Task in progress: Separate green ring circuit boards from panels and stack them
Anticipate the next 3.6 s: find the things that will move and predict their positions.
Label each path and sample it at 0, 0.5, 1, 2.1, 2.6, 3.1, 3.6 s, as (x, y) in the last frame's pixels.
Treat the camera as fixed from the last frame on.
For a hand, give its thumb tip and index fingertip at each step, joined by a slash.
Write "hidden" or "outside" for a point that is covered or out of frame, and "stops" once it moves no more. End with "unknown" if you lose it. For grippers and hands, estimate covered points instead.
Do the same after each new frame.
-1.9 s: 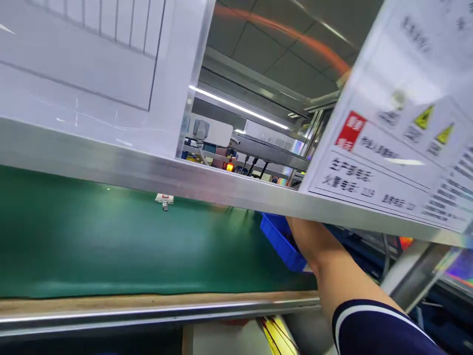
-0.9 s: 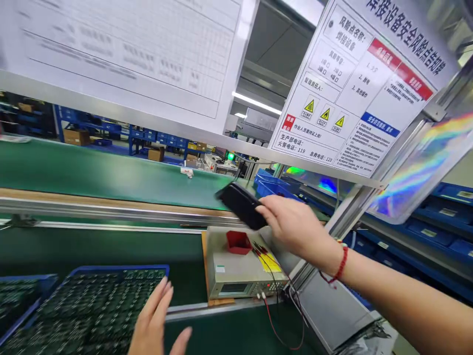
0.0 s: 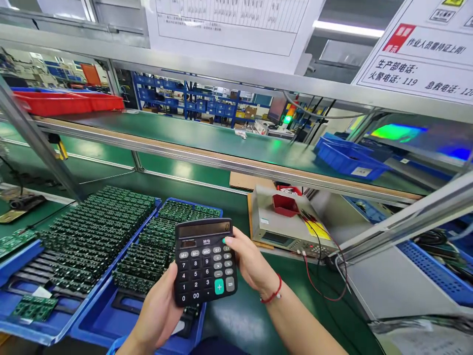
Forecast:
black calculator: (205, 261) (201, 250) (200, 252) (200, 253) (200, 253) (189, 249) (189, 254)
left hand: (192, 259)/(210, 250) (191, 250)/(206, 239) (195, 256)/(201, 237) unknown
right hand: (239, 238)/(230, 230) (237, 261)/(237, 225) (227, 261)/(235, 225) (221, 264)/(233, 229) (215, 265)/(239, 226) (229, 275)/(229, 235) (235, 267)/(232, 236)

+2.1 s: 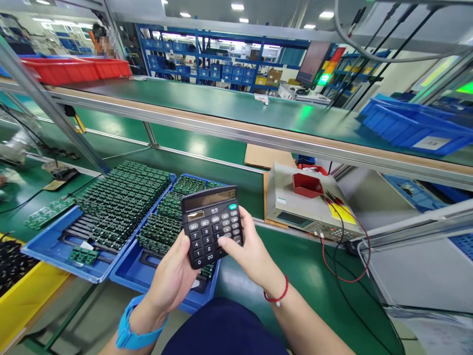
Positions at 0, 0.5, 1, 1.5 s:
black calculator: (212, 226) (213, 226) (202, 221) (202, 226)
right hand: (234, 237)/(246, 205) (227, 238)/(252, 202) (241, 249)/(242, 211) (247, 242)/(244, 212)

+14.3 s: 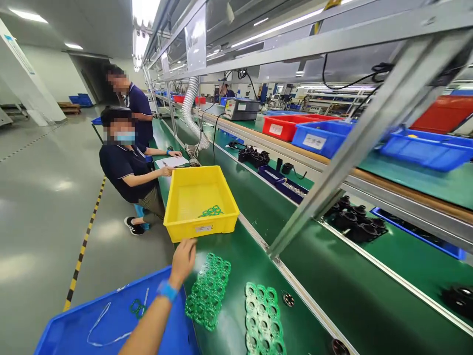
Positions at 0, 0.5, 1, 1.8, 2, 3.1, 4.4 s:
short strip of green ring circuit boards: (140, 310) (140, 310) (143, 302) (159, 278) (180, 268) outside (275, 341)
left hand: (207, 247)/(210, 242) outside/(150, 354) (155, 318)/(149, 309) (172, 286)/(173, 288) (195, 275)/(197, 276) outside (260, 342)/(261, 344)

